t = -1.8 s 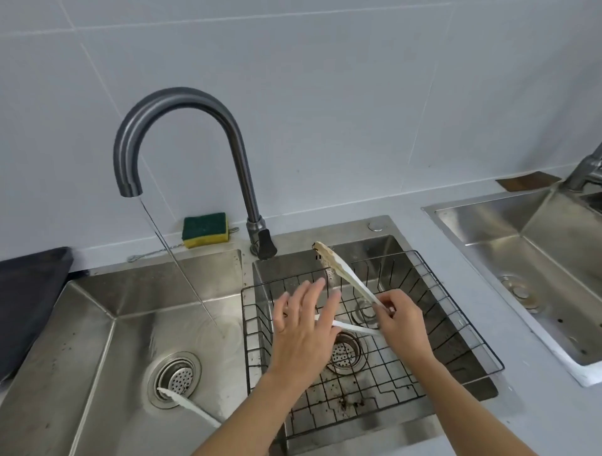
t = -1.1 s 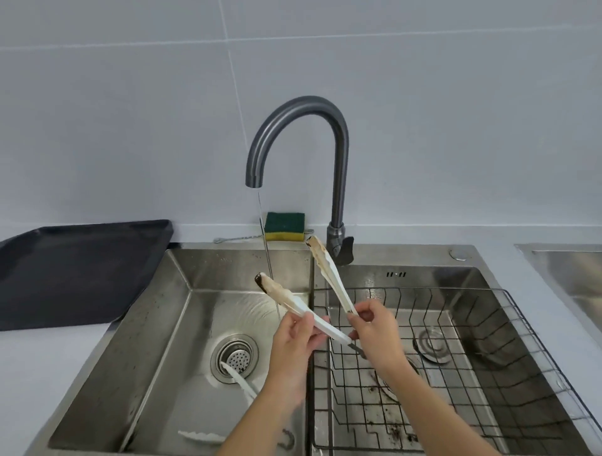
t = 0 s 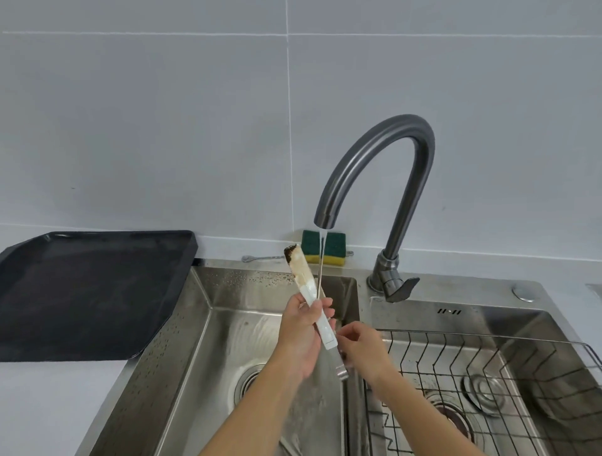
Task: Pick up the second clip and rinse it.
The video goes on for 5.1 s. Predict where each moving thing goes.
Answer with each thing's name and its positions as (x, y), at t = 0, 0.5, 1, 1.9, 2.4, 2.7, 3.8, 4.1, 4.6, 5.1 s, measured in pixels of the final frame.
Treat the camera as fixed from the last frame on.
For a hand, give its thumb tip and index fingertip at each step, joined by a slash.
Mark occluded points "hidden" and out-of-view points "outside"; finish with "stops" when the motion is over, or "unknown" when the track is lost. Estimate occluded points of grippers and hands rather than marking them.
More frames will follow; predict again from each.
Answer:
white tongs with metal spring: (316, 310) (314, 307) (307, 311) (279, 327) (274, 332) (274, 331) (252, 323) (251, 320) (293, 313) (306, 347)
left hand: (320, 302)/(320, 290) (326, 312)/(332, 303) (321, 319)/(326, 316) (300, 335)/(309, 316) (292, 344)/(297, 321) (292, 345)/(299, 325) (280, 337)/(285, 312) (277, 331)/(280, 308) (297, 321)/(300, 304) (301, 319)/(319, 329)
right hand: (331, 331)/(333, 339) (328, 291)/(315, 292) (312, 304)/(312, 294) (299, 316)/(303, 301) (303, 304)/(311, 293) (321, 289)/(315, 300) (310, 295)/(302, 296) (305, 300)/(297, 291) (319, 281)/(315, 279) (316, 290)/(316, 281)

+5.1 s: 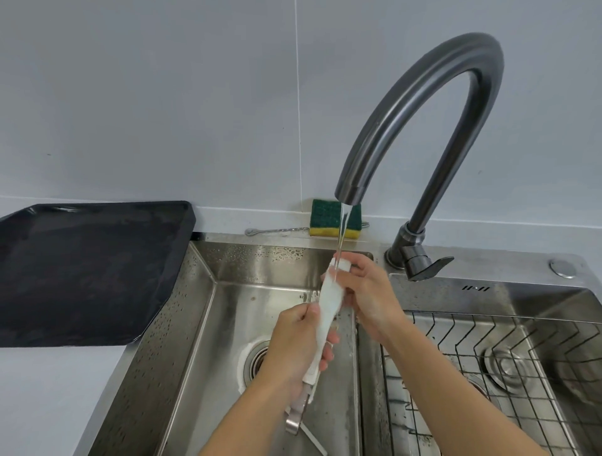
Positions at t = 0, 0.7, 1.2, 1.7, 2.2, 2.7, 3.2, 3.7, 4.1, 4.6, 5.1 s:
white tongs with metal spring: (320, 334) (313, 322) (340, 304) (361, 302) (349, 308) (328, 304) (316, 330) (324, 317) (317, 325) (319, 321) (323, 316)
left hand: (314, 304)/(335, 315) (296, 249)/(302, 285) (299, 255)/(324, 288) (348, 298)/(350, 287) (325, 288)/(311, 263) (306, 290)/(298, 275) (309, 292)/(326, 290) (342, 263)/(355, 272) (340, 290)/(333, 295) (333, 283)/(334, 292) (352, 291)/(337, 253)
right hand: (330, 270)/(329, 260) (358, 263)/(355, 261) (364, 280)/(368, 276) (359, 278)/(355, 277) (344, 280)/(341, 287) (318, 266)/(313, 286) (310, 293)/(309, 286) (321, 281)/(319, 285) (305, 291)/(322, 251) (317, 244)/(311, 248) (324, 245)/(320, 249)

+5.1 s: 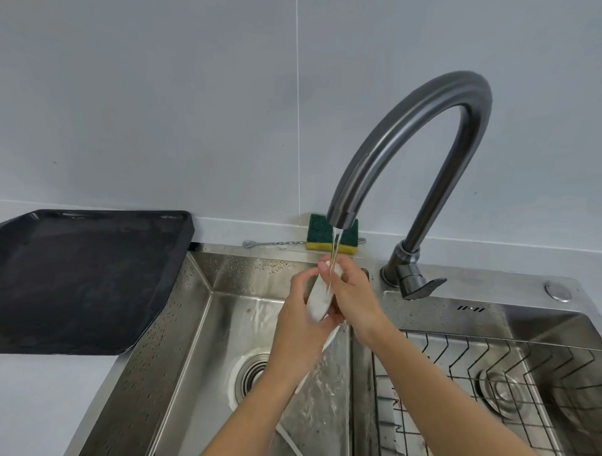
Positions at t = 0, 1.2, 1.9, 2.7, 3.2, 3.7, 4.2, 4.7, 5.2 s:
white tongs with metal spring: (315, 334) (325, 343) (354, 333) (347, 332) (338, 351) (315, 349) (291, 373) (275, 421) (286, 437)
left hand: (345, 309)/(330, 271) (300, 264)/(309, 286) (317, 289)/(343, 303) (328, 283)/(342, 291) (312, 298)/(336, 322) (260, 293)/(275, 299) (229, 330)/(249, 326) (219, 390)/(237, 395) (252, 427)/(255, 433)
right hand: (319, 262)/(315, 266) (316, 259)/(316, 264) (365, 275)/(362, 273) (322, 300)/(325, 271) (313, 280)/(310, 288) (358, 276)/(327, 287) (305, 331)/(304, 317) (292, 398)/(290, 393) (309, 402)/(302, 401)

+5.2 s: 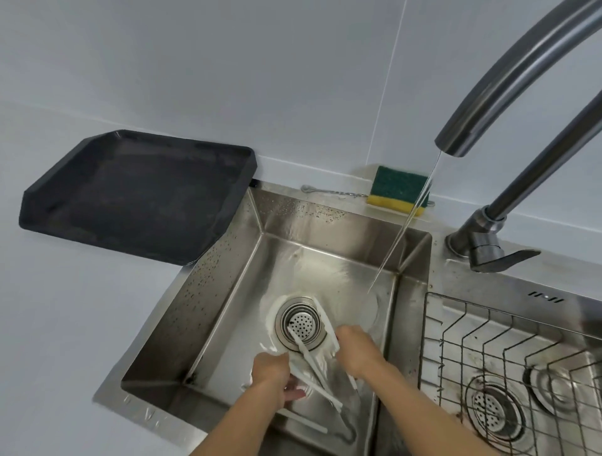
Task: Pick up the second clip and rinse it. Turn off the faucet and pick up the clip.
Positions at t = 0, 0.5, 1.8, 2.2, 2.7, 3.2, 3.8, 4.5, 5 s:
white tongs with metal spring: (322, 370) (319, 383) stops
left hand: (289, 356)/(290, 362) (285, 385)/(275, 378) (418, 299)/(410, 298) (523, 250)/(523, 241) (513, 234)/(523, 246) (514, 232)/(520, 240) (514, 233)/(515, 244) (308, 263)/(316, 270) (279, 347)/(264, 354)
right hand: (345, 348)/(337, 346) (337, 362)/(334, 354) (422, 266)/(422, 257) (531, 245)/(535, 242) (524, 235)/(518, 238) (522, 233)/(516, 237) (523, 233)/(513, 239) (473, 235)/(470, 231) (331, 349)/(337, 345)

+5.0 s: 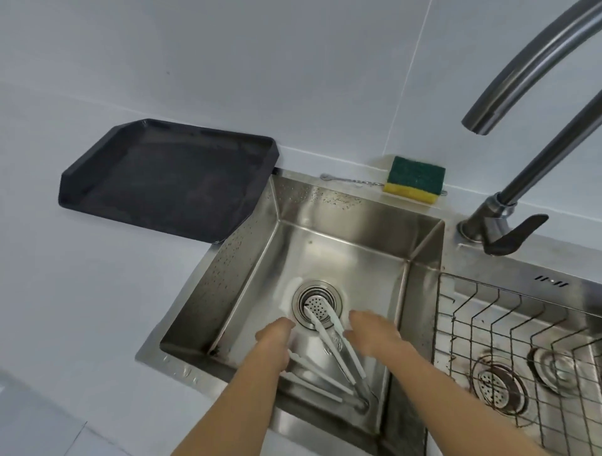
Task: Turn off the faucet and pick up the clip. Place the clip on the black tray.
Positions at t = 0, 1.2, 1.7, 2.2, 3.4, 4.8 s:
white tongs with metal spring: (329, 362) (329, 338) (341, 329) (337, 292) (333, 312) (209, 169)
white tongs with metal spring: (321, 369) (325, 342) (336, 333) (333, 296) (327, 315) (200, 167)
left hand: (298, 324)/(282, 332) (318, 325)/(310, 331) (330, 324)/(327, 324) (318, 287)/(311, 283) (318, 293)/(317, 295) (195, 155)/(201, 151)
right hand: (348, 325)/(353, 323) (342, 342)/(349, 337) (353, 328)/(360, 335) (352, 300)/(357, 300) (346, 312)/(347, 320) (213, 172)/(224, 170)

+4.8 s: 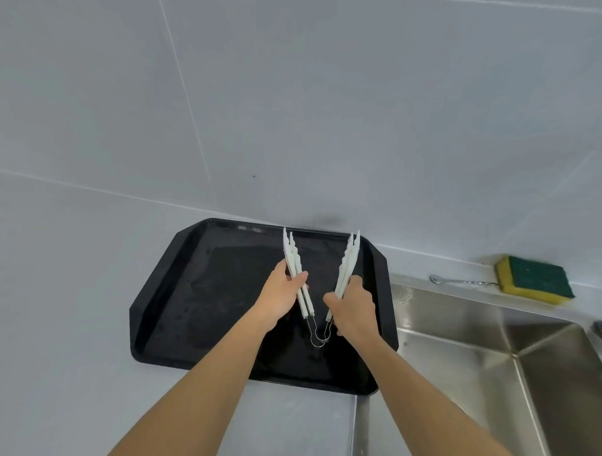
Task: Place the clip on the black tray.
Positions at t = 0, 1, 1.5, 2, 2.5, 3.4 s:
white tongs with metal spring: (320, 285) (288, 262) (234, 295) stops
white tongs with metal spring: (322, 290) (309, 297) (309, 297) (309, 297) (309, 298) (317, 302)
left hand: (305, 271)/(300, 261) (265, 243)/(265, 237) (212, 277)/(207, 291) (213, 264)/(201, 262) (307, 289)/(287, 280) (308, 299)/(294, 289)
right hand: (330, 292)/(340, 287) (296, 267)/(301, 265) (241, 296)/(265, 268) (246, 281)/(264, 267) (324, 292)/(337, 300) (333, 298)/(339, 307)

